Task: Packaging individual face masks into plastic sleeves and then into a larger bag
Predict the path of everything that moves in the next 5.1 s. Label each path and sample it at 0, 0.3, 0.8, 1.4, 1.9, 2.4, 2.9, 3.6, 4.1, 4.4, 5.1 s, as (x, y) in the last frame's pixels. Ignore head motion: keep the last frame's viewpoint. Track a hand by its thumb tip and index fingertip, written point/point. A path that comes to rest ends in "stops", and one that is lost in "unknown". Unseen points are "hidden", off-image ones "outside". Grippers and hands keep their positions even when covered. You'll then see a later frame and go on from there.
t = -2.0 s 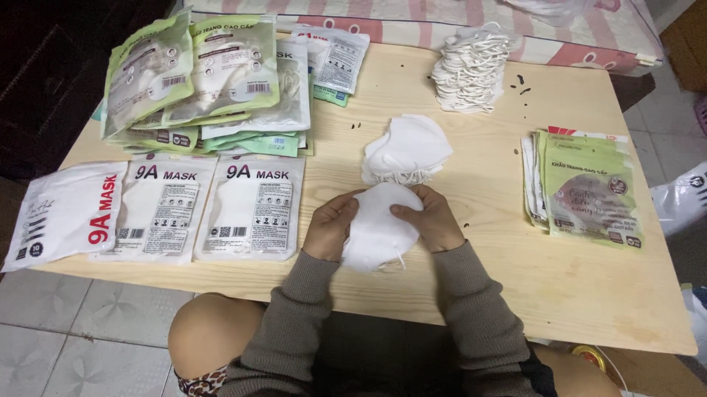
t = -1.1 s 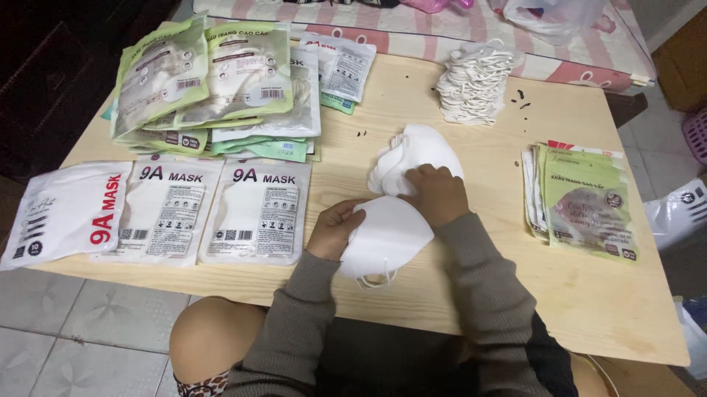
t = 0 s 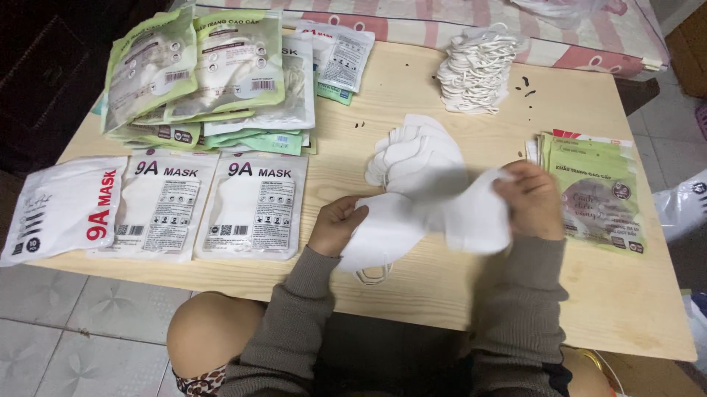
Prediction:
white folded face mask: (477, 213) (396, 235) hidden hidden hidden hidden hidden hidden hidden hidden hidden
white folded face mask: hidden (427, 168) (427, 168) (427, 180) (459, 203) (394, 237) hidden hidden hidden hidden hidden
white folded face mask: hidden hidden hidden hidden hidden (431, 166) (430, 168) (450, 165) (397, 227) (392, 231) hidden
right hand: (487, 179)/(498, 168) (397, 214)/(399, 202) (415, 190)/(413, 186) (435, 187)/(457, 159) (471, 181)/(473, 174) (392, 212)/(393, 208) (449, 166)/(461, 155) (479, 156)/(484, 154) (412, 200)/(412, 195) (400, 204)/(401, 200) (440, 178)/(465, 156)

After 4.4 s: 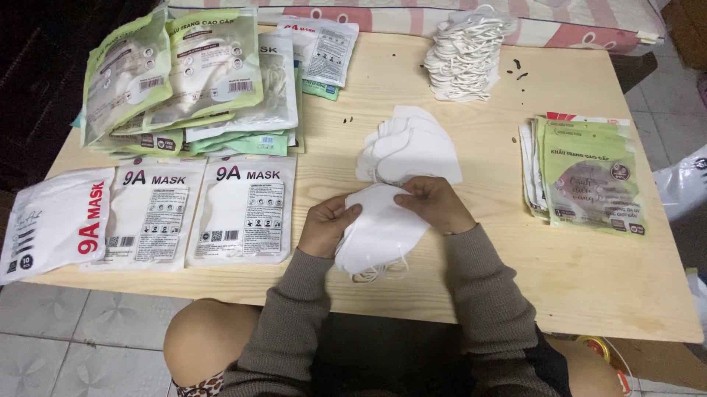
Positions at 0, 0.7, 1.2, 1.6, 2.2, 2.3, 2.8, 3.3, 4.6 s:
white folded face mask: (420, 156) (416, 161) (419, 160) (427, 161) (376, 222) (375, 223) hidden hidden hidden
right hand: (391, 201)/(391, 196) (431, 171)/(456, 146) (434, 170)/(452, 152) (463, 150)/(462, 147) (392, 193)/(390, 190) (387, 193)/(386, 192) (433, 168)/(457, 145) (454, 154)/(459, 153) (433, 173)/(456, 148)

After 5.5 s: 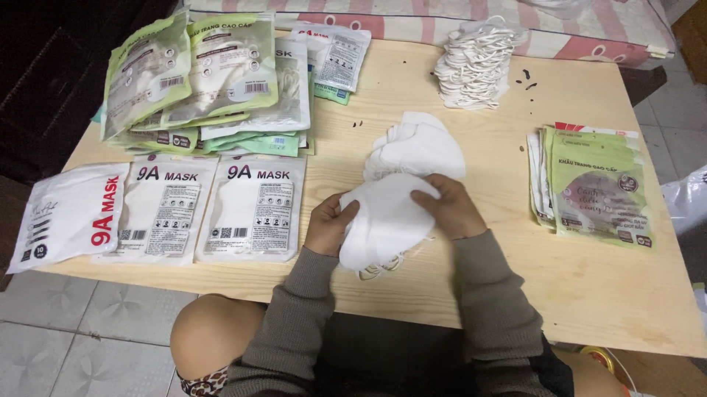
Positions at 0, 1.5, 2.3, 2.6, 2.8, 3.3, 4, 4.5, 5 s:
stack of white face masks: (384, 223) (379, 202) (376, 218) (386, 224) (384, 233) (362, 211) (365, 229) stops
left hand: (357, 200)/(357, 192) (325, 186)/(354, 188) (363, 207)/(368, 193) (370, 218)/(373, 197) (374, 222)/(376, 204) (332, 186)/(334, 182) (340, 183)/(356, 172) (339, 186)/(354, 176) (338, 186)/(351, 176)
right hand: (410, 191)/(412, 184) (375, 227)/(379, 203) (397, 208)/(397, 183) (424, 196)/(425, 166) (398, 228)/(395, 196) (369, 219)/(380, 201) (404, 200)/(381, 189) (390, 213)/(381, 198) (384, 216)/(376, 203)

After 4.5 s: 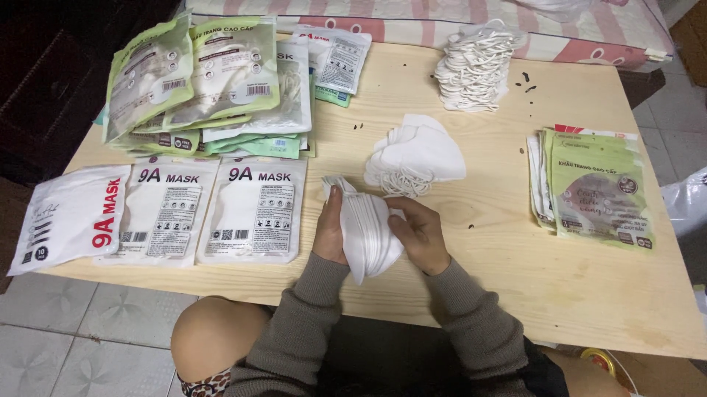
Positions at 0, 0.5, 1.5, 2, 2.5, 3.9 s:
right hand: (392, 214)/(382, 200) (386, 217)/(378, 204) (386, 215)/(379, 197) (375, 224)/(373, 206) (385, 216)/(373, 208) (378, 222)/(373, 203)

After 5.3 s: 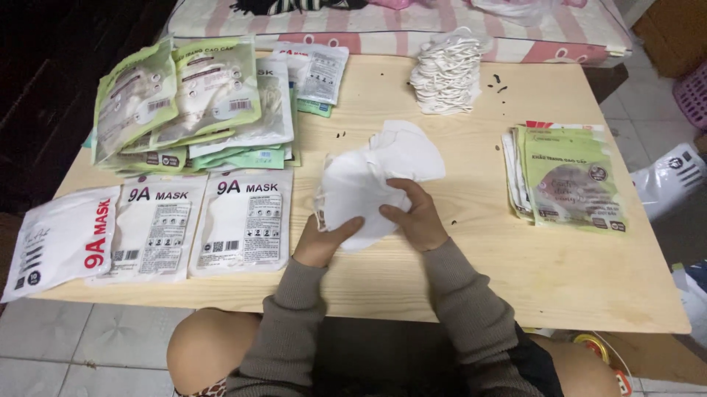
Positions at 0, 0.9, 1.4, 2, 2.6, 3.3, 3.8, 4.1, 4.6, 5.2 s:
stack of white face masks: (360, 198) (363, 201) (369, 206) (352, 199) (350, 197) (358, 202) (336, 192) (335, 191) (327, 192) (324, 203)
green plastic mask sleeve: (572, 180) (572, 180) (572, 180) (572, 180) (572, 180) (572, 180) (572, 180) (575, 175) (563, 190) (380, 275)
left hand: (366, 219)/(350, 196) (372, 231)/(329, 181) (365, 234)/(332, 177) (368, 226)/(353, 195) (358, 223)/(348, 203) (359, 223)/(352, 200) (351, 210)/(339, 190) (348, 211)/(345, 194) (343, 210)/(338, 194) (338, 224)/(324, 205)
right hand: (383, 210)/(390, 182) (361, 232)/(375, 200) (365, 231)/(372, 203) (375, 221)/(375, 201) (381, 212)/(379, 187) (378, 216)/(379, 197) (506, 199)/(505, 177) (556, 231)/(552, 206) (530, 214)/(534, 202) (400, 214)/(377, 195)

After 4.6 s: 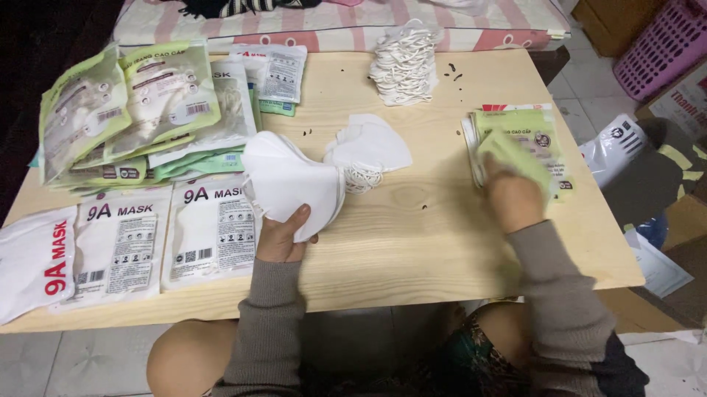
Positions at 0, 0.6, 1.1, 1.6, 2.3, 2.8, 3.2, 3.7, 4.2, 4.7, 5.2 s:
stack of white face masks: (293, 185) (291, 196) (439, 206) (456, 216) (412, 301) (421, 299) (422, 251) (394, 245) (370, 240) (372, 266) (375, 269)
green plastic mask sleeve: (515, 163) (353, 261) (350, 241) (341, 233) (358, 223) (361, 231) (354, 217) (349, 228) (367, 234) (379, 260) (382, 255)
left hand: (310, 201)/(304, 187) (306, 215)/(291, 198) (399, 237)/(380, 205) (392, 240)/(383, 200) (387, 254)/(390, 240) (361, 245)/(365, 226) (363, 248)/(367, 225) (386, 243)/(384, 223) (419, 259)/(413, 234) (387, 238)/(363, 197) (359, 220)/(362, 221)
right hand: (488, 188)/(491, 177) (366, 199)/(343, 184) (445, 206)/(445, 195) (470, 216)/(467, 201) (416, 282)/(380, 248) (424, 277)/(389, 258) (434, 240)/(421, 221) (395, 247)/(395, 217) (394, 254)/(397, 245) (401, 254)/(391, 240) (410, 232)/(407, 207)

